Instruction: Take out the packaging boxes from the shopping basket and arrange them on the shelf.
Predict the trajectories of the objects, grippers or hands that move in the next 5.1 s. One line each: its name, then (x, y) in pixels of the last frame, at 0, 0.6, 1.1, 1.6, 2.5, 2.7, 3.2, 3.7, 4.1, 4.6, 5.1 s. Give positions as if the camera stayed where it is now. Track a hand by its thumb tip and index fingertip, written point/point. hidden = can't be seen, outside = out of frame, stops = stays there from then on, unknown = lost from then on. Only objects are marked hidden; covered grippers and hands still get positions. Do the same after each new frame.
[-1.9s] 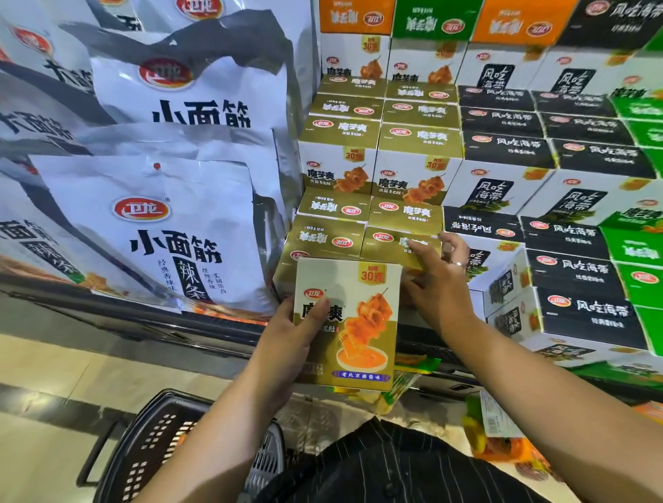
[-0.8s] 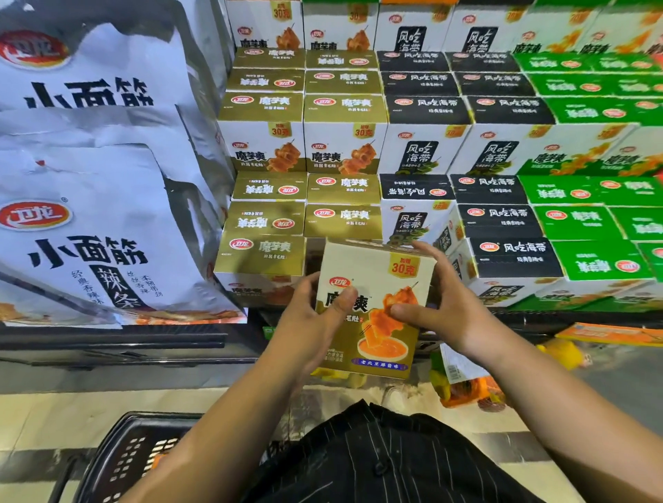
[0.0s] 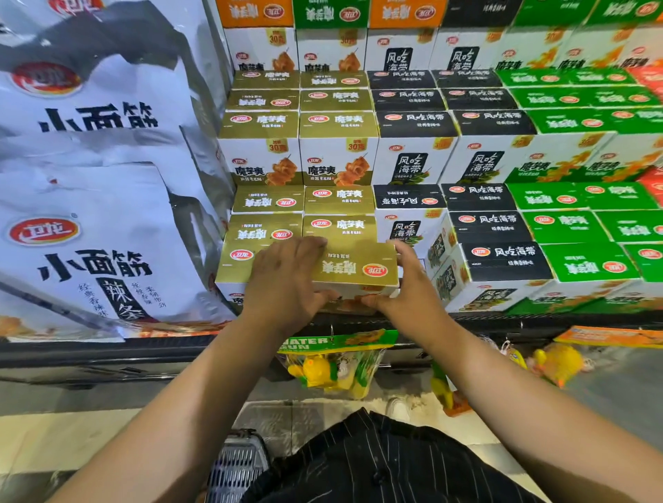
gold and white snack box: (354, 272) (350, 274) (342, 265) (317, 252) stops
left hand: (339, 289)/(317, 241) (326, 277)/(315, 233) (326, 291)/(313, 239) (326, 418)/(280, 366) outside outside outside outside outside outside outside
right hand: (360, 297)/(378, 242) (355, 295)/(376, 242) (355, 302)/(380, 238) (387, 391)/(370, 329) outside outside outside outside outside/(212, 502) outside outside

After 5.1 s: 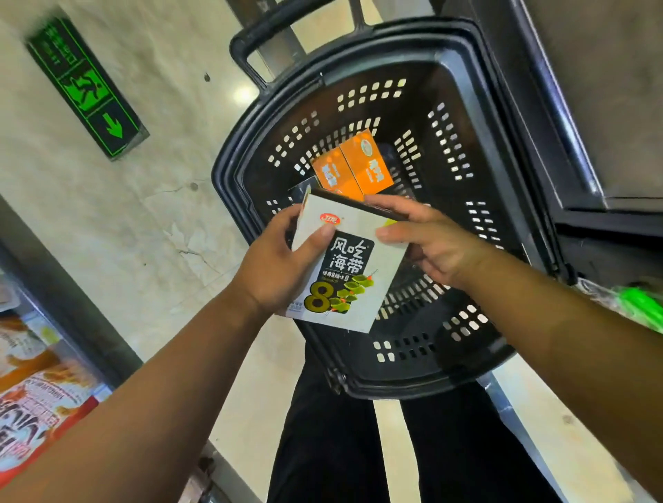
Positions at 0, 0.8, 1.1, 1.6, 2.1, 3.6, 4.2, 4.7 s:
black and white seaweed box: (344, 261) (303, 237) (304, 234) (305, 251) hidden hidden hidden hidden
orange and white snack box: (367, 163) (376, 151) (381, 166) (457, 200) hidden hidden hidden hidden
left hand: (328, 219)/(320, 210) (277, 191)/(270, 202) (280, 183)/(271, 200) (279, 190)/(248, 193) unknown
right hand: (370, 220)/(361, 197) (365, 180)/(387, 152) (382, 181)/(404, 159) (485, 208)/(529, 165) unknown

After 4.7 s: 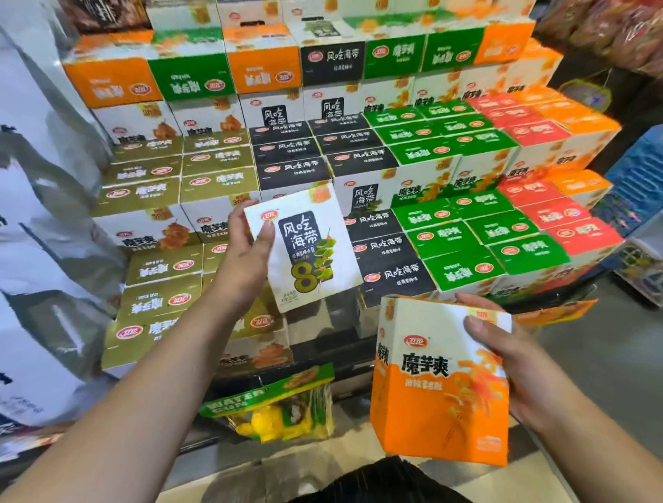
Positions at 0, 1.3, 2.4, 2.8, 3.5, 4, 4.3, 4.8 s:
black and white seaweed box: (304, 246) (316, 272) (311, 274) stops
orange and white snack box: (443, 379) (416, 363) (470, 376) outside outside outside outside (620, 195)
left hand: (268, 219)/(257, 201) (309, 281)/(290, 254) (443, 307)/(432, 284) (634, 321)/(598, 289) outside outside (662, 202)/(643, 176) (607, 216)/(588, 191)
right hand: (486, 349)/(449, 295) (443, 327)/(423, 291) (499, 333)/(493, 306) outside outside outside outside/(660, 172) (623, 213)/(624, 180)

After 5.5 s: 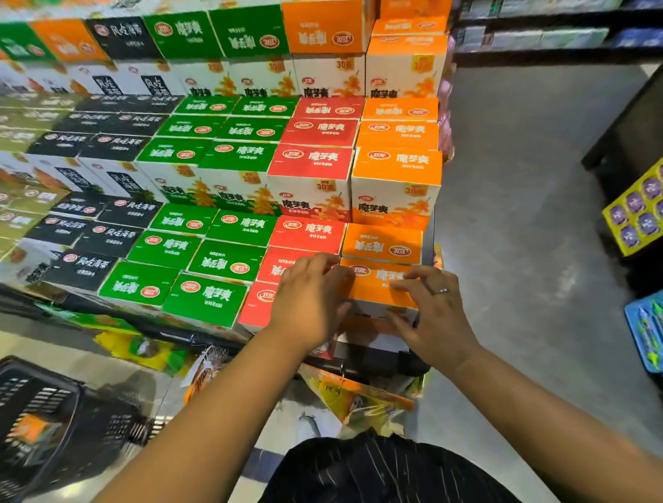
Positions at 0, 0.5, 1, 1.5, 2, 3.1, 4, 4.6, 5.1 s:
black and white seaweed box: (43, 441) (43, 441) (43, 441) (43, 441) (43, 441) (43, 441) (43, 441) (29, 447) (34, 443)
orange and white snack box: (29, 427) (29, 427) (29, 427) (29, 427) (29, 427) (29, 427) (35, 416) (67, 414) (49, 417)
left hand: (346, 310)/(344, 279) (323, 302)/(301, 248) (45, 481)/(18, 417) outside outside outside outside (29, 437)/(7, 444) (5, 439)/outside
right hand: (386, 314)/(394, 277) (350, 295)/(361, 241) (79, 466)/(129, 377) outside outside outside (35, 424)/(40, 412) (65, 425)/(71, 401) (44, 424)/(56, 402)

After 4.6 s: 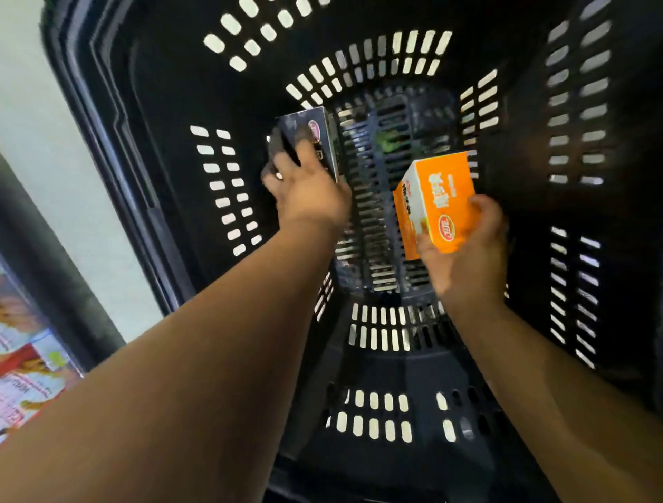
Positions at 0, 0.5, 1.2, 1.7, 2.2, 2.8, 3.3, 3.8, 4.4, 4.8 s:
black and white seaweed box: (309, 145) (343, 193) hidden hidden hidden hidden hidden hidden hidden hidden
orange and white snack box: (435, 205) (445, 235) hidden hidden hidden hidden hidden hidden hidden hidden
left hand: (347, 173)/(299, 126) (344, 190)/(309, 139) unknown
right hand: (420, 238)/(472, 192) (440, 267)/(501, 224) unknown

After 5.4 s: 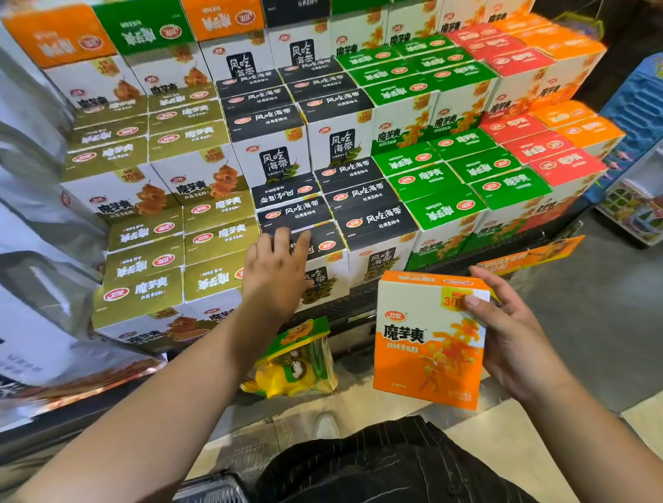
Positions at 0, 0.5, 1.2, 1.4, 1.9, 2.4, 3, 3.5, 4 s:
black and white seaweed box: (316, 259) (299, 261) stops
orange and white snack box: (431, 339) (492, 332) (641, 248) outside outside (647, 146) (611, 157) (593, 170) (587, 170)
left hand: (312, 275)/(302, 225) (374, 252)/(360, 219) (601, 183)/(603, 167) (638, 141)/(641, 133) outside (637, 153)/(627, 133) (597, 182)/(585, 158) (593, 186)/(580, 157) (591, 186)/(579, 156)
right hand: (467, 307)/(461, 267) (547, 296)/(518, 250) outside outside outside outside/(659, 115) (616, 172)/(623, 130) (595, 200)/(591, 180) (583, 200)/(583, 183)

